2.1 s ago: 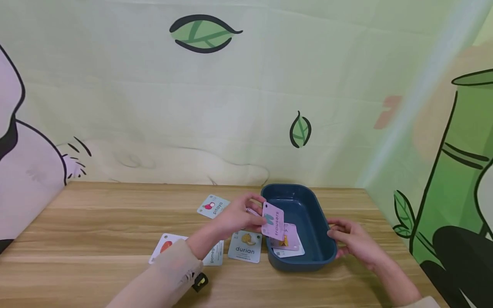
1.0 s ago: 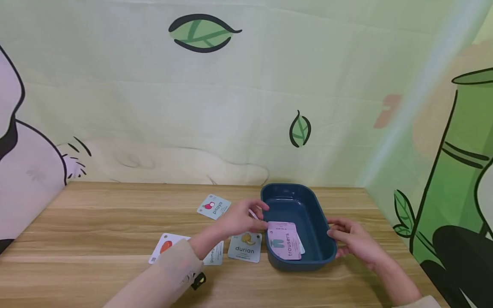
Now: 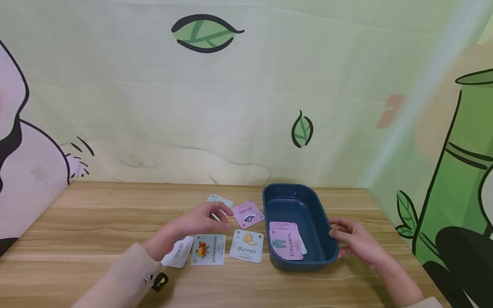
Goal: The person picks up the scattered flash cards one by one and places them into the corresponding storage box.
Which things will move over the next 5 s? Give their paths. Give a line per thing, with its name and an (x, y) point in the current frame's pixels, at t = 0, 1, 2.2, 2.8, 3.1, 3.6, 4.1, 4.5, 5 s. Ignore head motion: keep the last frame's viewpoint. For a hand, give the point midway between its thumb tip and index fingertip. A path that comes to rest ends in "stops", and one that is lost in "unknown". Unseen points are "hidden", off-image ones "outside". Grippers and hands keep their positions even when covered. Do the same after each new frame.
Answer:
white meat flash card: (177, 252) (177, 252) (172, 248) (168, 245) (165, 246) (165, 243) (170, 224) (185, 218) (210, 218)
left hand: (230, 217) (189, 227) (173, 237) (167, 231) (167, 228) (167, 224) (167, 210) (178, 205) (199, 207)

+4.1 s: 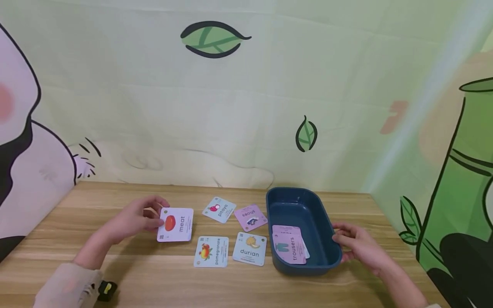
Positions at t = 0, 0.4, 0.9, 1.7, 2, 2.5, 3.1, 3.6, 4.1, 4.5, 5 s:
white meat flash card: (176, 224) (190, 219) (214, 219) (249, 226) (261, 231) (275, 232) (284, 236) (293, 251) stops
left hand: (171, 211) (182, 207) (203, 208) (234, 213) (246, 216) (262, 216) (271, 219) (268, 219) (253, 216) (241, 211) (231, 206)

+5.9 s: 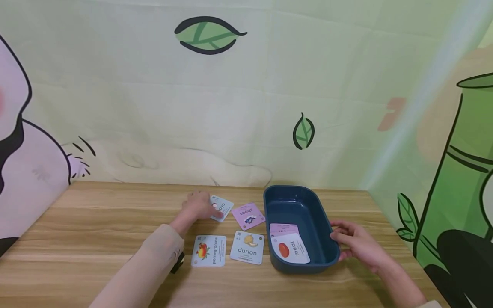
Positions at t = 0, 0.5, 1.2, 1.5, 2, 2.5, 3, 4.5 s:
light blue pitaya flash card: (220, 208) (217, 209) (212, 212) (209, 214) (203, 214) (201, 211) (212, 206) (271, 218)
left hand: (216, 208) (213, 209) (208, 202) (205, 202) (200, 200) (197, 196) (206, 193) (258, 203)

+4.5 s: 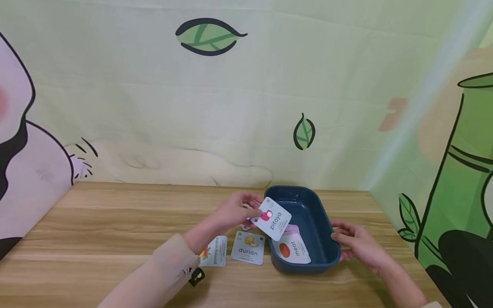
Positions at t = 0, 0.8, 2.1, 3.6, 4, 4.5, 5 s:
light blue pitaya flash card: (271, 218) (277, 231) (289, 244) stops
light blue pomegranate flash card: (213, 252) (213, 252) (213, 252) (211, 250) (209, 248) (205, 251) (205, 243)
left hand: (259, 204) (269, 213) (239, 220) (213, 244) (210, 239) (204, 233) (202, 227)

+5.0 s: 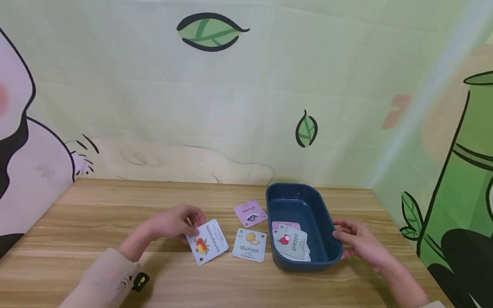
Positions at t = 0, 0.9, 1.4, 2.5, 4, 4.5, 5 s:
light blue pomegranate flash card: (207, 241) (225, 225) (239, 221) (272, 216) (290, 240) stops
left hand: (203, 224) (216, 214) (227, 211) (258, 206) (263, 206) (250, 203) (244, 204)

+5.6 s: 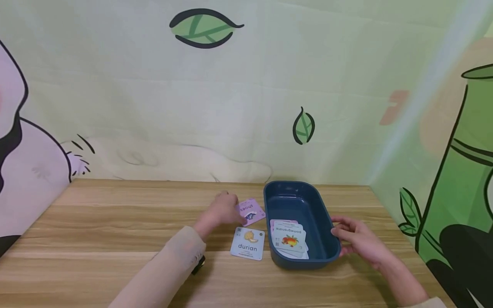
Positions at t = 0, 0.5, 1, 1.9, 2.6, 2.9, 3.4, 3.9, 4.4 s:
pink shoes flash card: (250, 212) (250, 212) (247, 210) (244, 207) (238, 205) (236, 203) (237, 201) (239, 198) (250, 200)
left hand: (240, 211) (239, 210) (237, 205) (234, 198) (229, 194) (227, 192) (228, 191) (228, 189) (237, 192)

